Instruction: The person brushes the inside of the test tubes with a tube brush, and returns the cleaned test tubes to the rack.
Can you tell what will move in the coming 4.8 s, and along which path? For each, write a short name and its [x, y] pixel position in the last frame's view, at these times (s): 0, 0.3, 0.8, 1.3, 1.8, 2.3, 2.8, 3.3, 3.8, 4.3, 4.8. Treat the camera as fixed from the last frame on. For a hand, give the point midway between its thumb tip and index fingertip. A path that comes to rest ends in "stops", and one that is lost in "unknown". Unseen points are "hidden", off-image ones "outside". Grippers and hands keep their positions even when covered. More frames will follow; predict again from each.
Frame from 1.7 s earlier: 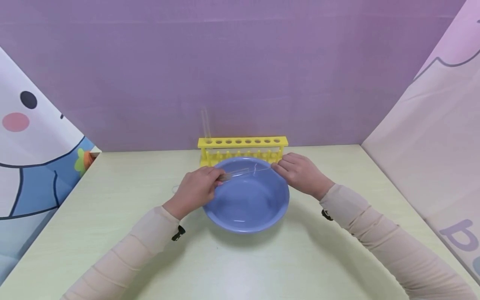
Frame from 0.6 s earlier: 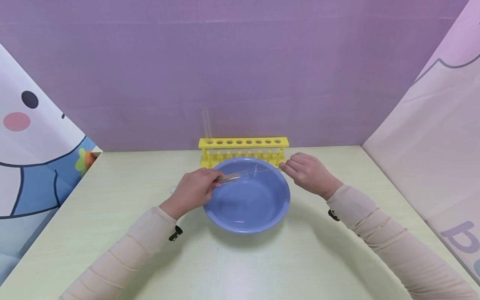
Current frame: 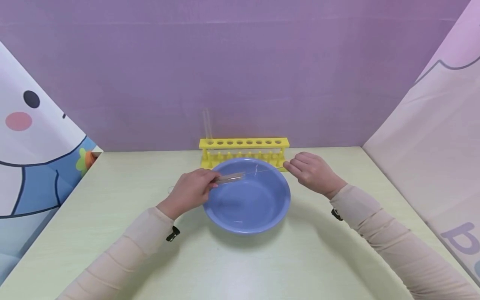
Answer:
clear glass test tube: [209, 182] [207, 183] [196, 181] [185, 177] [187, 176] [192, 178] [195, 178] [196, 178] stops
wire tube brush with brown bristles: [245, 174] [246, 174] [268, 167] [295, 161] [296, 160] [290, 160] [283, 160] [279, 163] [277, 164] [271, 165] [266, 166]
left hand: [216, 183] [215, 183] [201, 181] [188, 178] [193, 177] [198, 176] [202, 178] [204, 179] [205, 179] stops
right hand: [290, 164] [292, 163] [314, 159] [344, 154] [347, 154] [342, 154] [334, 153] [331, 154] [328, 154] [320, 155] [314, 157]

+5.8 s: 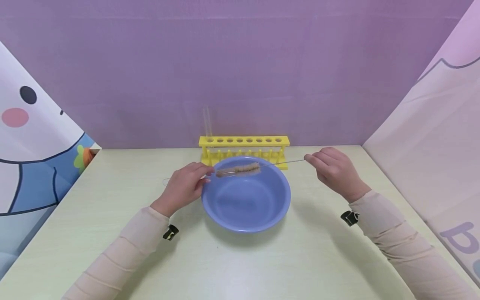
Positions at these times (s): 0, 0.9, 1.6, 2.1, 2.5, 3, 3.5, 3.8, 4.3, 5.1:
wire tube brush with brown bristles: [263, 166] hidden [259, 167] [256, 167] [254, 167] [252, 168] [250, 169] [248, 169] [246, 170] [243, 171]

